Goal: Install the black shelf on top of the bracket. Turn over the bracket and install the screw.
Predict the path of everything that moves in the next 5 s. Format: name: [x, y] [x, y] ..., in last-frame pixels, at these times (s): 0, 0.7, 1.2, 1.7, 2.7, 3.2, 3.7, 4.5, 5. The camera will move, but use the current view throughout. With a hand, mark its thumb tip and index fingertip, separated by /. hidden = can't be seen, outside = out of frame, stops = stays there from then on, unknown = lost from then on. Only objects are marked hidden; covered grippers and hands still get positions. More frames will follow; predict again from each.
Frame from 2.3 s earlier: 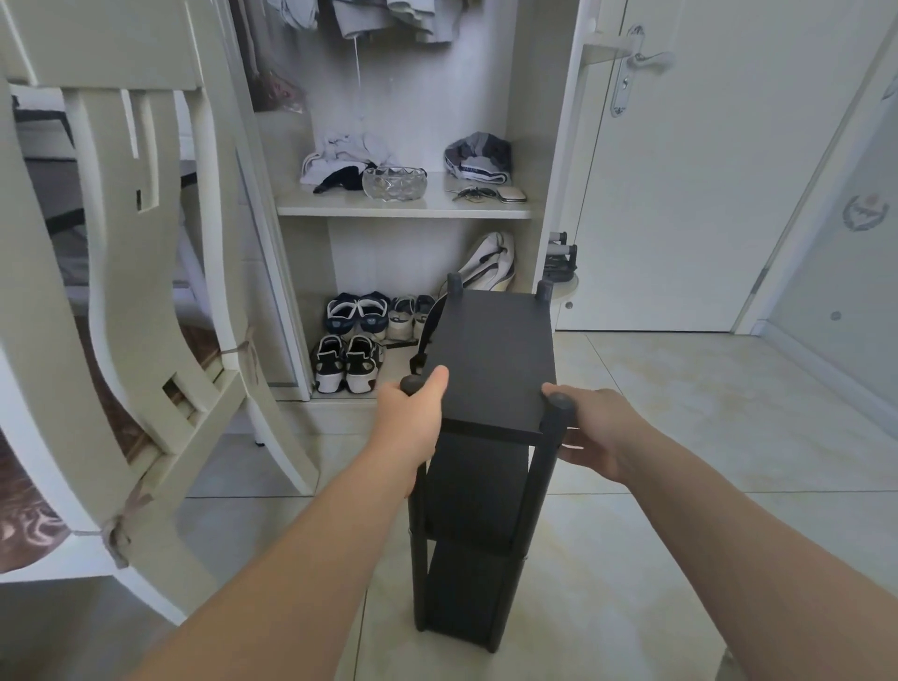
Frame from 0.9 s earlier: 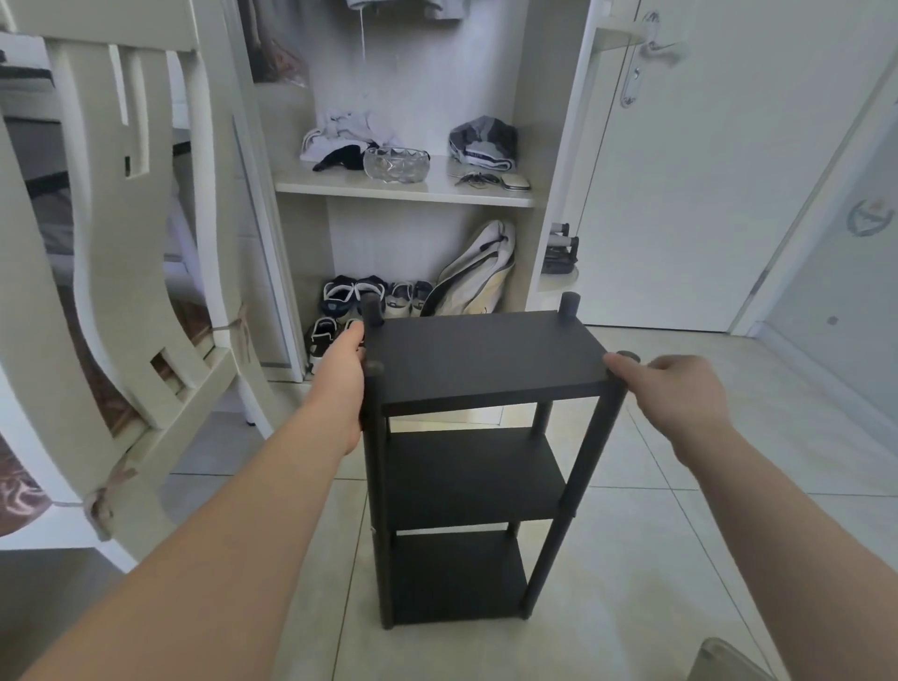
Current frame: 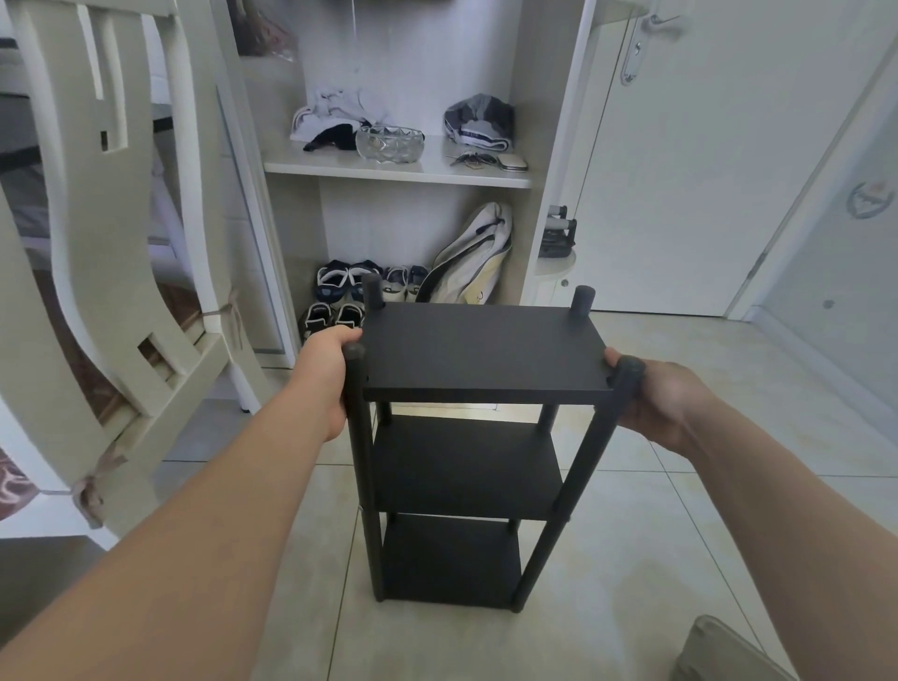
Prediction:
black three-tier shelf rack: [467, 461] [466, 462] [482, 454] [532, 469] [479, 481] [440, 479] [453, 491] [526, 517] [526, 517]
left hand: [363, 331]/[370, 340] [337, 435]/[356, 397] [432, 392]/[425, 417] [614, 428]/[575, 439] [588, 526]/[566, 516] [537, 527]/[515, 516] [626, 586]/[626, 562] outside outside
right hand: [602, 352]/[592, 369] [615, 321]/[619, 299] [665, 351]/[660, 375] [767, 486]/[767, 497] [657, 534]/[648, 513] [610, 524]/[599, 512] [715, 637]/[706, 599] outside outside

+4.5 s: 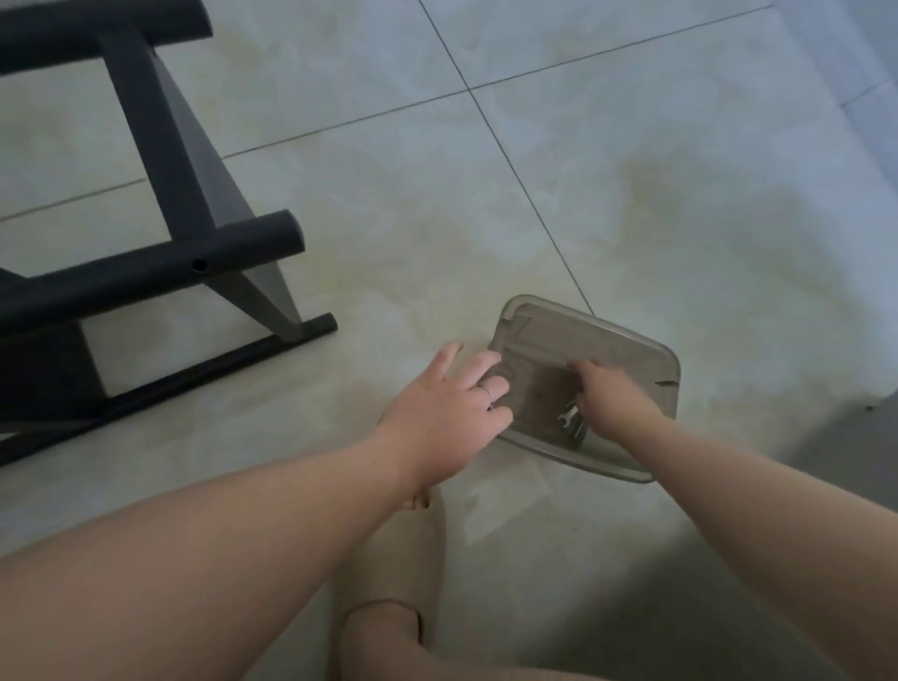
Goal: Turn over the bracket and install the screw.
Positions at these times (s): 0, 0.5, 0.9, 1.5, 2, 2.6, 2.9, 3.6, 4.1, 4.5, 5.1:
black three-tier shelf rack: [70, 288] [70, 288] [70, 288] [70, 288] outside outside outside outside stops
silver screw: hidden hidden [558, 373] [243, 311] [204, 286] [200, 279] [192, 269] [184, 265] hidden hidden hidden
left hand: [477, 411]/[486, 407] [478, 408]/[485, 405] [451, 396]/[480, 388] outside [205, 200]/[209, 260] [201, 196]/[179, 256] [203, 195]/[176, 254] [205, 195]/[173, 252] [206, 196]/[179, 255] [207, 197]/[175, 255] [208, 196]/[187, 253]
right hand: [587, 391]/[571, 367] [579, 389]/[578, 389] [552, 358]/[559, 358] [233, 281]/[257, 292] [245, 306]/[252, 309] [235, 303]/[242, 310] [216, 285]/[223, 294] [204, 267]/[210, 287] [194, 260]/[198, 277] [210, 264]/[218, 271] [197, 255]/[214, 259]

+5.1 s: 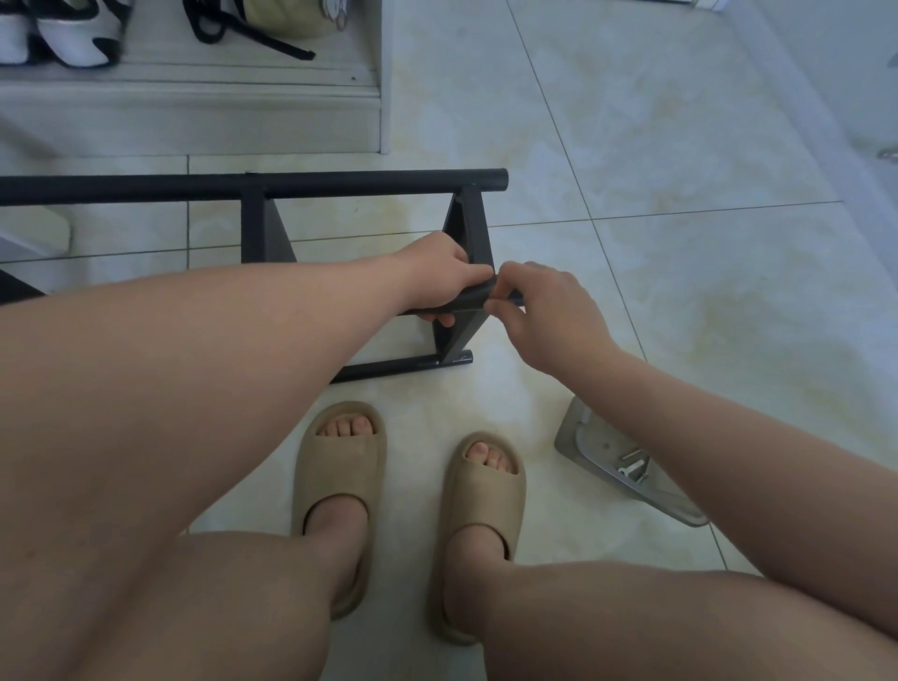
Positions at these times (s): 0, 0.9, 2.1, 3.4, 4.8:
black three-tier shelf rack: [265, 244] [265, 243] [266, 245] [265, 247] [375, 309]
left hand: [490, 269]/[467, 294] [486, 269]/[469, 299] [476, 271]/[465, 294] [481, 268]/[467, 292] [573, 438]/[582, 434]
right hand: [492, 298]/[497, 301] [487, 306]/[500, 308] [494, 300]/[500, 302] [492, 297]/[496, 284] [646, 466]/[629, 453]

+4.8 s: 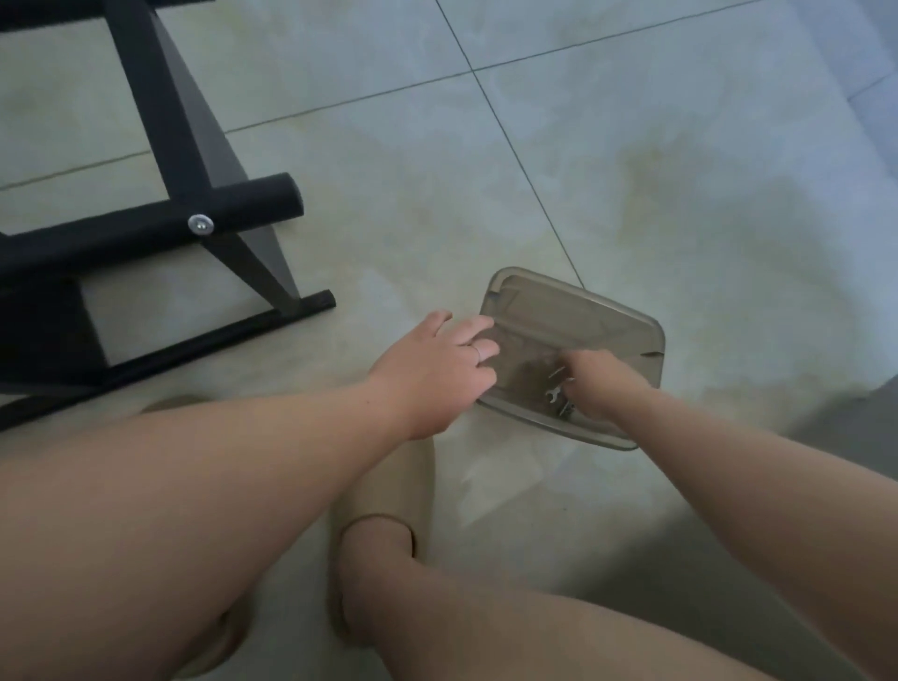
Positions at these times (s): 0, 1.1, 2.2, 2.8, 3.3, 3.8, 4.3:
black three-tier shelf rack: [63, 267] [63, 267] [63, 267] [63, 267] [63, 267] [63, 267] outside
small metal nut: hidden hidden hidden [548, 319] [213, 13] [6, 58] hidden
left hand: [466, 381]/[481, 371] [468, 385]/[471, 373] [465, 387]/[467, 379] [468, 353]/[465, 344] [42, 16]/[101, 93] [48, 68]/[69, 79] [154, 207]/[198, 231]
right hand: [573, 384]/[555, 370] [592, 374]/[579, 370] [553, 394]/[548, 392] [551, 317]/[548, 320] [254, 16]/[228, 22] [17, 44]/outside [191, 240]/[239, 217]

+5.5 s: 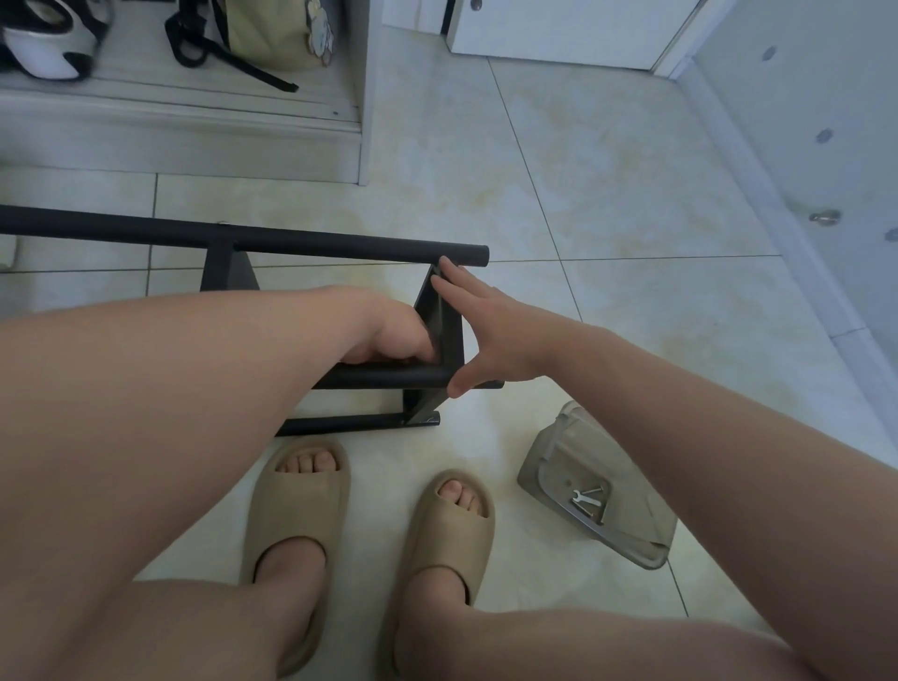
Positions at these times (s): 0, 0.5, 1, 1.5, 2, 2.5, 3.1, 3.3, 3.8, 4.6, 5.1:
left hand: [425, 366]/[429, 374] [403, 358]/[434, 365] [427, 345]/[425, 354] [424, 351]/[426, 354] [430, 358]/[429, 360] [434, 358]/[438, 369] stops

